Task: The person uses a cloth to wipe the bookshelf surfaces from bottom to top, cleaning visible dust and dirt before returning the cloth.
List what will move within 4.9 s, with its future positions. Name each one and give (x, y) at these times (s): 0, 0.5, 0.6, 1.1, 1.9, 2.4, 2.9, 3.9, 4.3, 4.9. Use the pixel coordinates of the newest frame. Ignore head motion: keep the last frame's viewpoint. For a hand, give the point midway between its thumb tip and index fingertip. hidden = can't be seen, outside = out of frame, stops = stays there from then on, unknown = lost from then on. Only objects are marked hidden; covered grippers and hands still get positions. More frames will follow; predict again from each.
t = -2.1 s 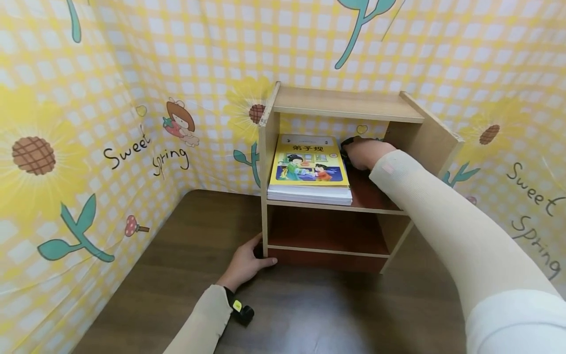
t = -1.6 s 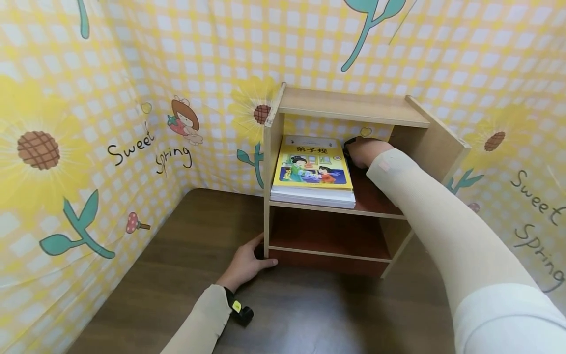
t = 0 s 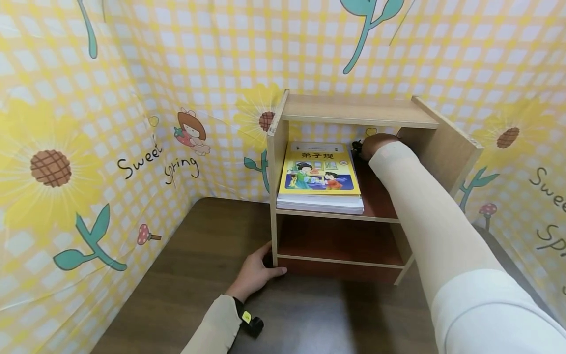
dark gray and yellow cloth: (357, 150) (358, 150) (358, 150) (362, 154) (364, 160) (369, 166) (370, 172) (372, 182) (373, 183) (374, 187)
right hand: (359, 158) (359, 158) (360, 158) (362, 162) (359, 162) (360, 171) (361, 176) (362, 187) (363, 191) (364, 195)

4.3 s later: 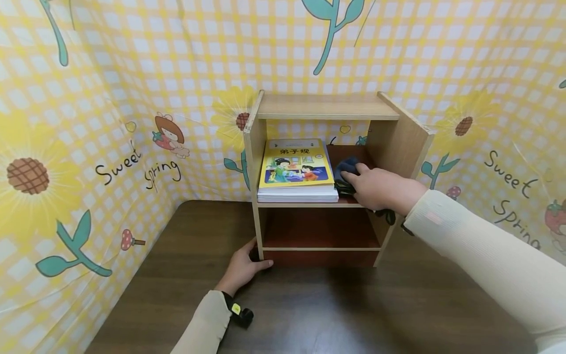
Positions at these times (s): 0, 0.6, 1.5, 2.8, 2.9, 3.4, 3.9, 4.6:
dark gray and yellow cloth: (346, 175) (347, 179) (348, 184) (355, 195) (355, 196) (362, 203) (360, 185) (343, 169)
right hand: (338, 182) (338, 186) (339, 195) (354, 206) (355, 206) (363, 206) (357, 190) (338, 177)

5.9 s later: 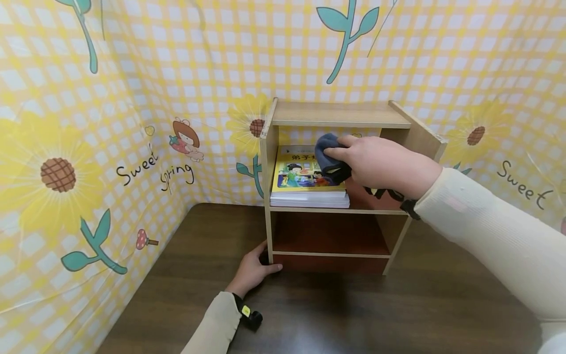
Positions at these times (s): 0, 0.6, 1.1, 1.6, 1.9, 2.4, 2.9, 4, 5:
dark gray and yellow cloth: (331, 158) (313, 157) (308, 167) (306, 172) (300, 168) (294, 177) (288, 181) (285, 180) (283, 180)
right hand: (329, 160) (307, 158) (300, 158) (291, 160) (285, 158) (283, 153) (271, 173) stops

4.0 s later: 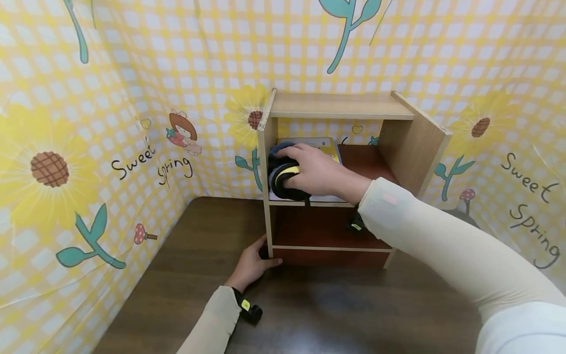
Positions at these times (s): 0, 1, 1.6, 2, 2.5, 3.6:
dark gray and yellow cloth: (284, 174) (282, 174) (282, 173) (285, 166) (287, 156) (287, 143)
right hand: (270, 168) (267, 167) (269, 167) (270, 157) (270, 148) (273, 133)

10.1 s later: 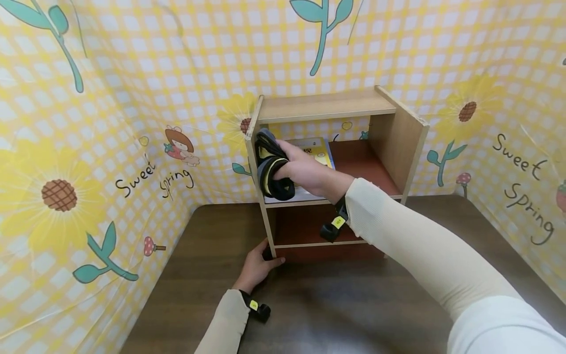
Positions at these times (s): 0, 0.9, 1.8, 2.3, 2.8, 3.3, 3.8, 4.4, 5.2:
dark gray and yellow cloth: (272, 166) (266, 161) (271, 156) (272, 153) (274, 153) (273, 148) (274, 146) (277, 144) (280, 143)
right hand: (261, 157) (254, 149) (260, 141) (259, 139) (260, 141) (263, 139) (265, 137) (266, 139) (269, 134)

